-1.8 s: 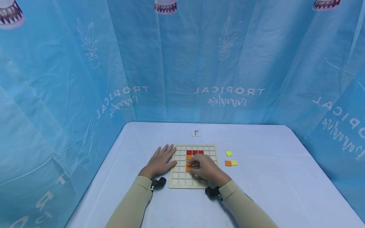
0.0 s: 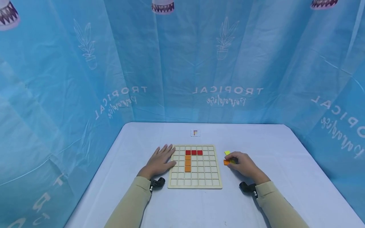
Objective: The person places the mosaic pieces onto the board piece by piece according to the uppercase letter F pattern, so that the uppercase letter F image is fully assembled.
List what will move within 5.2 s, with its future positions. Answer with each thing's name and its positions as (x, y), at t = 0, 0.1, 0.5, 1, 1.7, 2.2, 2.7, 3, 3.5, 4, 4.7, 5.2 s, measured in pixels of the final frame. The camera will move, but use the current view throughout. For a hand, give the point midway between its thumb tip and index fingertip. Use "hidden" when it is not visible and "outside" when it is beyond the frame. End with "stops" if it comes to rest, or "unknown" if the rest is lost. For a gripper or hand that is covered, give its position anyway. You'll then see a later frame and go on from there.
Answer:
orange square tile: (226, 163) (226, 162) (221, 159) (206, 162) (190, 171) (188, 174) stops
right hand: (222, 162) (221, 161) (215, 158) (201, 161) (186, 170) (182, 174) (182, 174) (183, 173) (208, 151) (220, 152) stops

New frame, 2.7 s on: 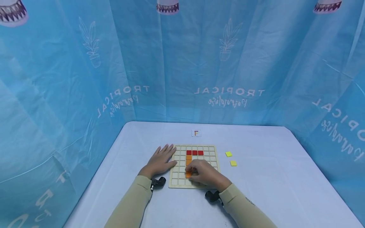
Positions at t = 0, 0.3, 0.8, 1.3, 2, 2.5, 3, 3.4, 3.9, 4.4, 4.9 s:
yellow square tile: (229, 154) (229, 154) (229, 154) (229, 154) (228, 154) (228, 152) (217, 153) (209, 156) (199, 160) (195, 162) (195, 162)
right hand: (183, 174) (184, 173) (210, 151) (221, 153) (222, 153) (220, 151) (211, 152) (202, 155) (193, 160) (188, 161) (188, 162)

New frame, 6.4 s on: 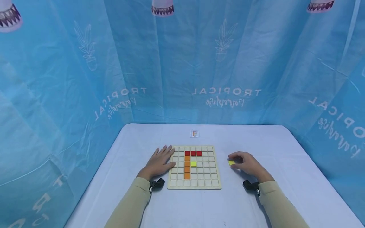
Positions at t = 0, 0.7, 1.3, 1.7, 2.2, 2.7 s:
yellow square tile: (232, 163) (229, 162) (218, 161) (209, 161) (201, 163) (199, 164)
right hand: (225, 161) (223, 161) (212, 161) (203, 160) (195, 162) (193, 163)

